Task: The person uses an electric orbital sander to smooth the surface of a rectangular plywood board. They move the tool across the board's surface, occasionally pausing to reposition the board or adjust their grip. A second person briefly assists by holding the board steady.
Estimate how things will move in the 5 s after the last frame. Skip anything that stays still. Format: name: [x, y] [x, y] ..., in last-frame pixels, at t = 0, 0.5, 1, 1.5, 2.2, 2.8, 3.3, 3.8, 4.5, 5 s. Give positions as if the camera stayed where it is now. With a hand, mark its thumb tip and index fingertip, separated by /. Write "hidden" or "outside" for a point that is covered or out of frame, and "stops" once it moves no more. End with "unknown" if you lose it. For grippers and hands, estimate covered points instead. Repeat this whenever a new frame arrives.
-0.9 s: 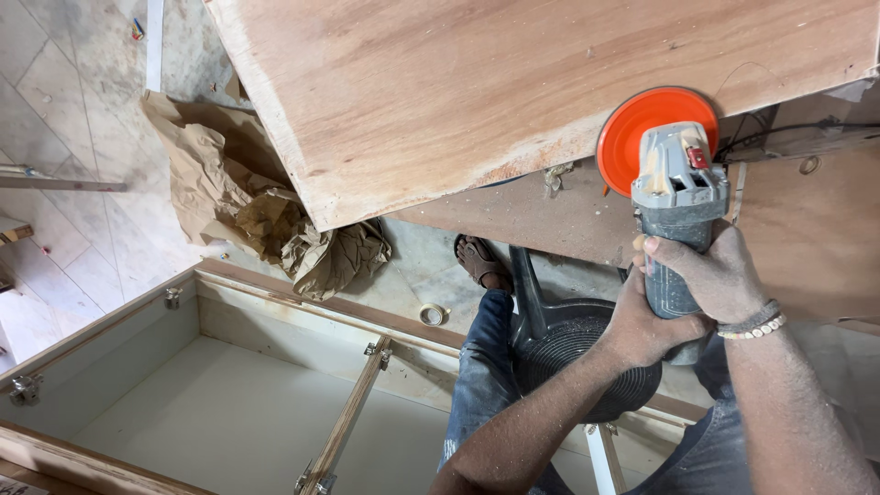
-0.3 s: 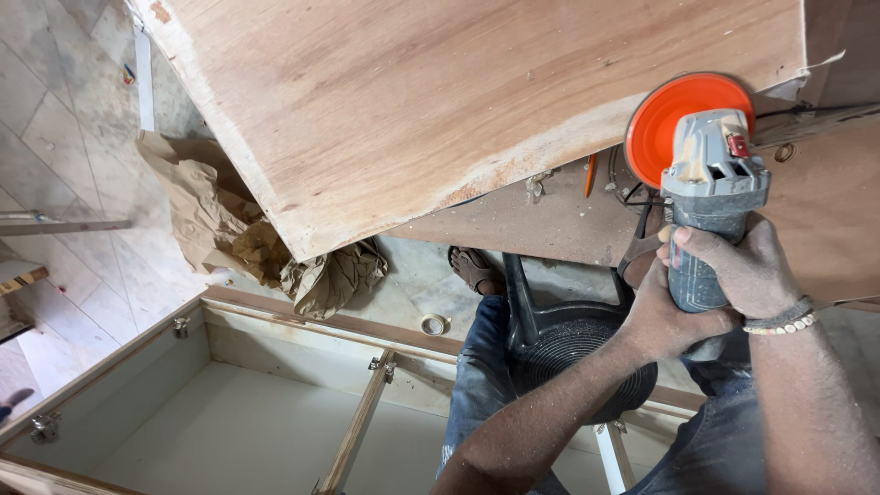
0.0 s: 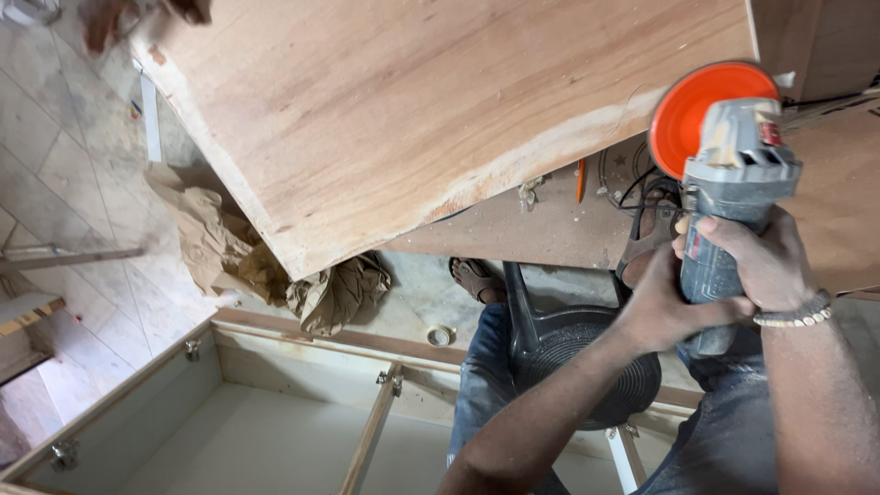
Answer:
grey electric sander with orange disc: [729, 195] [793, 256] [768, 276] [688, 294] [481, 243] [512, 275] [560, 298] [568, 305] [610, 319] [619, 327]
rectangular plywood board: [433, 96] [456, 77] [470, 96] [539, 99] [469, 178] stops
left hand: [726, 298]/[693, 244] [445, 201]/[470, 212] [329, 171]/[338, 170] [369, 136]/[332, 125] [533, 367]/[523, 310] [557, 389]/[551, 339] [601, 416]/[590, 355] [606, 422]/[596, 364] [642, 438]/[624, 376] [658, 446]/[648, 386]
right hand: [708, 225]/[701, 208] [763, 285]/[757, 257] [740, 311]/[742, 286] [666, 337]/[669, 289] [460, 287]/[462, 269] [489, 312]/[495, 299] [537, 334]/[541, 316] [548, 345]/[548, 321] [583, 357]/[584, 329] [598, 368]/[599, 343]

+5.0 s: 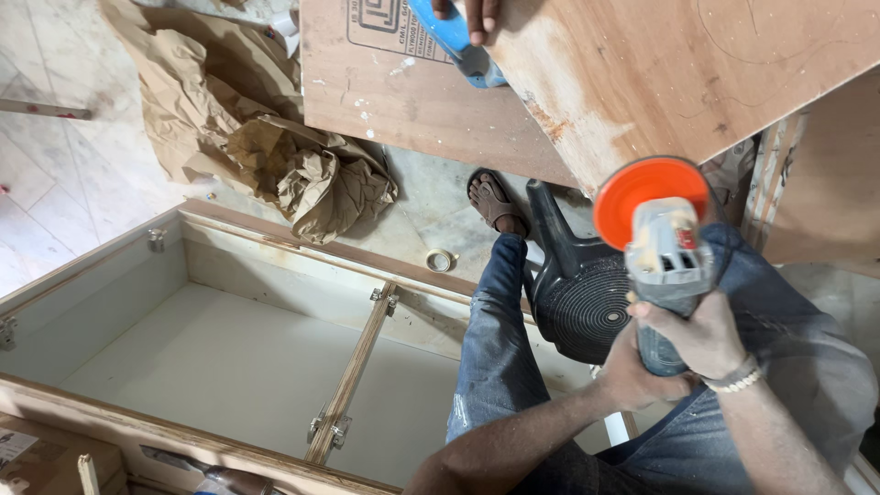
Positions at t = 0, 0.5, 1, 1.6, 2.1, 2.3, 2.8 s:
grey electric sander with orange disc: [665, 272] [654, 283] [792, 247] [584, 200] [533, 171] [538, 164] [612, 232]
left hand: [689, 386]/[680, 331] [690, 396]/[676, 348] [500, 157]/[473, 152] [599, 344]/[598, 289] [569, 291]/[563, 250] [572, 289]/[568, 250] [648, 349]/[638, 305]
right hand: [641, 309]/[641, 286] [632, 320]/[630, 298] [780, 280]/[763, 256] [557, 255]/[559, 216] [510, 209]/[509, 191] [515, 208]/[513, 190] [588, 274]/[587, 244]

